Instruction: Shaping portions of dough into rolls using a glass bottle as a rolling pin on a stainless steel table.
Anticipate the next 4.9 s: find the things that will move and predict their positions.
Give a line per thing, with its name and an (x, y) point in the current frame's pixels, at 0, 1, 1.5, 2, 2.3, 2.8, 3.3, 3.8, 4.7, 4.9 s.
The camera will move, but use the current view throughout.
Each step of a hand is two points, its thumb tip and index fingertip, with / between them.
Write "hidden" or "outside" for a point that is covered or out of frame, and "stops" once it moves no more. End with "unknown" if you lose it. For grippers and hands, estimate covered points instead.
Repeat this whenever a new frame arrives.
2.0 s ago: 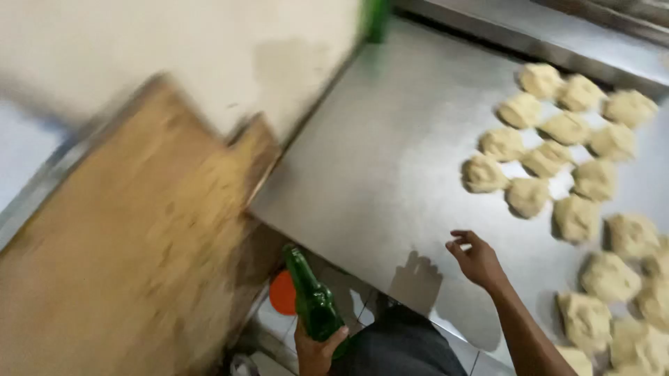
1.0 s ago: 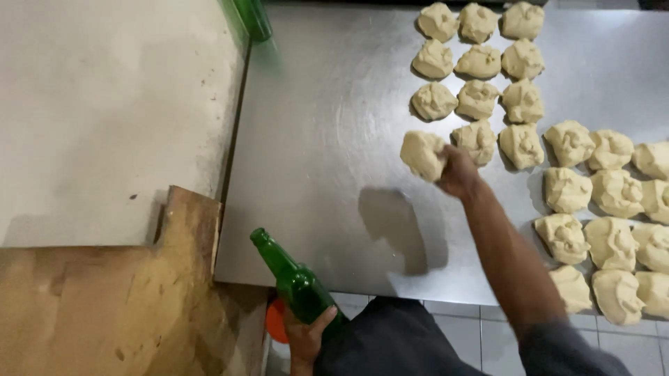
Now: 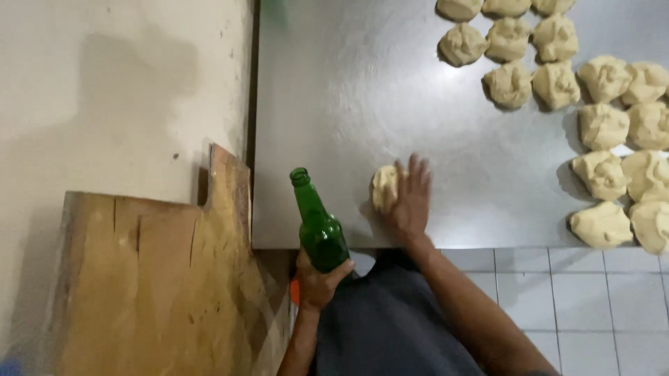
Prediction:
green glass bottle: (320, 232) (407, 141) (399, 118) (403, 157) (407, 224) (402, 123) (401, 160) (413, 187) (354, 167) (347, 205)
pale dough portion: (387, 189) (394, 179) (393, 164) (392, 154) (390, 173) (392, 172) (388, 164) (389, 169) (385, 166) (385, 166)
pale dough portion: (508, 86) (508, 86) (508, 86) (508, 86) (508, 86) (508, 86) (508, 86) (508, 86) (522, 90) (538, 134)
left hand: (352, 253)/(331, 228) (388, 121)/(379, 128) (395, 113)/(381, 102) (392, 137)/(373, 118) (396, 236)/(385, 214) (385, 113)/(377, 109) (391, 135)/(370, 117) (403, 202)/(398, 176) (360, 185)/(357, 182) (351, 225)/(351, 218)
right hand: (391, 175)/(400, 155) (405, 112)/(409, 122) (404, 117)/(401, 102) (405, 154)/(406, 140) (408, 248)/(406, 214) (399, 117)/(401, 107) (403, 158)/(404, 148) (414, 208)/(415, 176) (530, 77)/(516, 73) (568, 109)/(539, 98)

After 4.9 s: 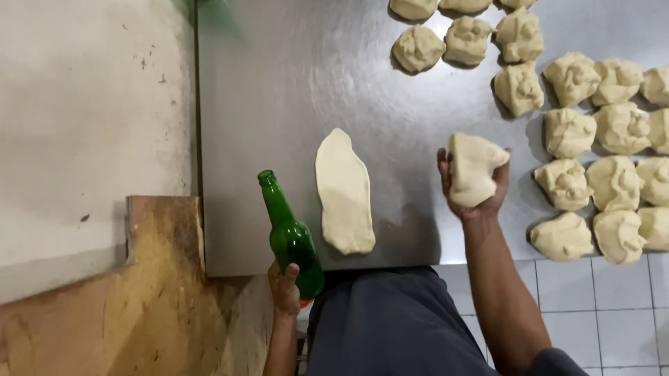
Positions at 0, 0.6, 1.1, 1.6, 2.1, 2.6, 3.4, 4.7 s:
green glass bottle: (292, 240) (411, 213) (418, 146) (407, 99) (429, 224) (444, 188) (426, 109) (232, 192)
pale dough portion: (475, 169) (402, 196) (408, 191) (406, 165) (408, 185) (416, 182) (409, 171) (403, 179)
left hand: (291, 265)/(300, 251) (401, 245)/(376, 207) (411, 140)/(397, 140) (402, 93)/(387, 92) (422, 243)/(408, 215) (431, 201)/(426, 177) (420, 141)/(409, 104) (411, 255)/(414, 227)
right hand: (500, 147)/(475, 129) (439, 222)/(461, 198) (419, 129)/(422, 136) (412, 87)/(410, 81) (428, 254)/(431, 219) (437, 217)/(435, 178) (426, 91)/(427, 97) (418, 239)/(416, 226)

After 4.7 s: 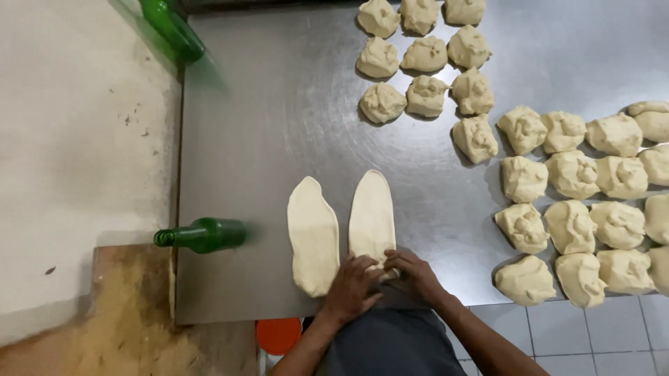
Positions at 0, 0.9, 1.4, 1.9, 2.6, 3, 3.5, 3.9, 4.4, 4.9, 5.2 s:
pale dough portion: (314, 237) (314, 237) (314, 237) (314, 237) (314, 237) (314, 237) (314, 237) (314, 235) (307, 224) (305, 221) (310, 198)
pale dough portion: (372, 220) (374, 210) (376, 198) (375, 177) (358, 160) outside (331, 25) stops
left hand: (380, 296)/(380, 269) (395, 271)/(382, 239) (357, 186)/(357, 180) (361, 147)/(363, 144) (300, 233)/(297, 227) (316, 266)/(314, 260) (321, 265)/(317, 260) (312, 287)/(315, 273) (325, 281)/(311, 254) (313, 252)/(303, 229) (285, 184)/(290, 175)
right hand: (388, 279)/(386, 266) (396, 254)/(398, 235) (402, 187)/(394, 180) (394, 148)/(385, 144) (355, 155)/(349, 142) outside (314, 143)/(320, 118) (328, 281)/(315, 264) (315, 272)/(314, 249) (316, 255)/(316, 235) (330, 179)/(323, 173)

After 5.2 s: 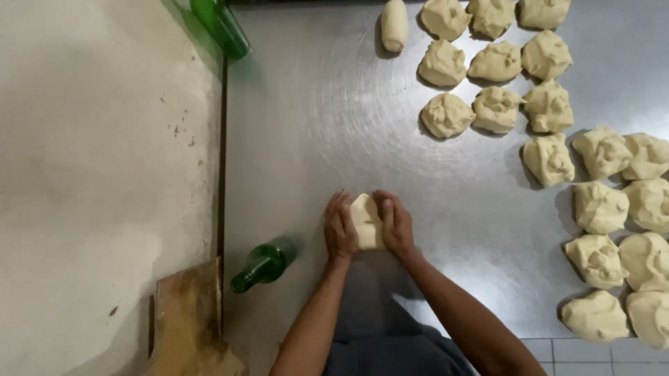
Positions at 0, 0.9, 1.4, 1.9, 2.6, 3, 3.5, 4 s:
green glass bottle: (264, 263) (264, 263) (264, 263) (264, 263) (286, 260) (283, 309) (280, 330) (342, 304)
pale dough portion: (367, 223) (362, 189) (348, 177) outside (357, 21) stops
pale dough portion: (446, 115) (446, 115) (446, 115) (446, 115) (439, 108) (435, 213) (348, 290) (340, 268)
left hand: (344, 209)/(346, 197) (350, 173)/(353, 162) (350, 257)/(340, 247) (292, 267)/(258, 262) (311, 247)/(284, 234) (308, 294)/(289, 279) (308, 317)/(277, 292) (346, 307)/(341, 272)
right hand: (390, 203)/(381, 196) (377, 174)/(369, 163) (349, 182)/(339, 163) (340, 10)/outside (435, 122)/(441, 93) (473, 205)/(428, 189) (330, 316)/(342, 293) (354, 294)/(353, 277)

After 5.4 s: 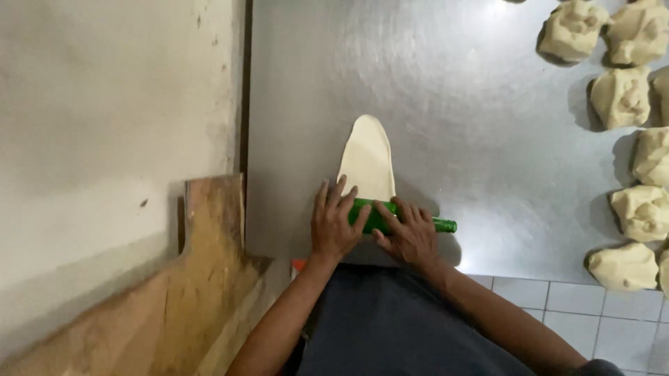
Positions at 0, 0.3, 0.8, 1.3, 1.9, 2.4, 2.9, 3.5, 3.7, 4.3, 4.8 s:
green glass bottle: (380, 217) (374, 263) (399, 116) (338, 108) (322, 222) (458, 205) (453, 141) (460, 100) (452, 211) (450, 144) (426, 101)
pale dough portion: (367, 172) (366, 188) (374, 175) stops
pale dough portion: outside outside outside outside (527, 174) (441, 197) (441, 187) (444, 165) (444, 167) (446, 188) (443, 172)
pale dough portion: (573, 30) (573, 30) (573, 30) (573, 30) (573, 30) (573, 30) (573, 30) (573, 30) (573, 30) (573, 30) (576, 16)
left hand: (369, 204)/(355, 183) (364, 275)/(355, 252) (393, 140)/(385, 90) (366, 129)/(348, 112) (340, 250)/(331, 236) (441, 229)/(426, 185) (461, 108)/(444, 113) (470, 65)/(441, 69) (457, 188)/(439, 161) (456, 180)/(449, 136) (456, 129)/(429, 108)
right hand: (377, 230)/(380, 201) (378, 285)/(376, 242) (413, 72)/(415, 58) outside (553, 170)/(535, 145) (476, 218)/(498, 197) (468, 117)/(468, 118) (482, 78)/(476, 81) (464, 211)/(467, 186) (459, 161)/(465, 126) (566, 32)/outside

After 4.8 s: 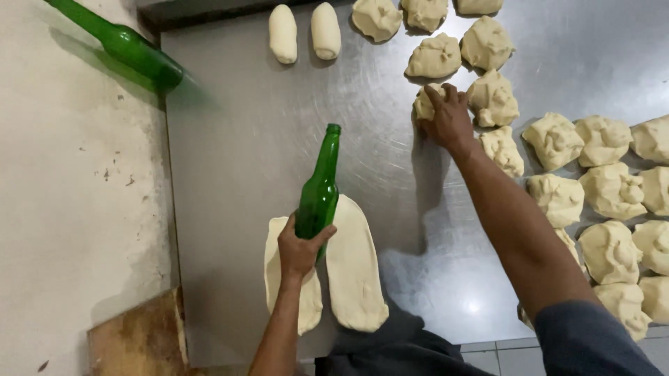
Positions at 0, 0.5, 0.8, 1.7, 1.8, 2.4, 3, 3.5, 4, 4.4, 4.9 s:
green glass bottle: (319, 197) (284, 330) (300, 349) (423, 211) (424, 216) (433, 247) (426, 237) (399, 141) (287, 157) stops
pale dough portion: (431, 102) (442, 240) (462, 277) (419, 259) (420, 256) (414, 221) (419, 256) (417, 248) (417, 248) (414, 234) (410, 222)
left hand: (335, 227)/(314, 209) (306, 356)/(301, 339) (320, 375)/(312, 352) (412, 198)/(399, 196) (416, 218)/(401, 204) (425, 239)/(403, 215) (422, 264)/(409, 232) (390, 173)/(370, 142) (320, 169)/(270, 170) (417, 300)/(420, 281) (432, 268)/(413, 258)
right hand: (424, 117)/(431, 82) (478, 237)/(440, 213) (440, 289)/(453, 271) (426, 187)/(426, 192) (433, 203)/(430, 200) (442, 255)/(438, 236) (429, 254)/(430, 220) (449, 159)/(453, 143) (432, 318)/(419, 294) (432, 287)/(432, 272) (429, 259)/(427, 253)

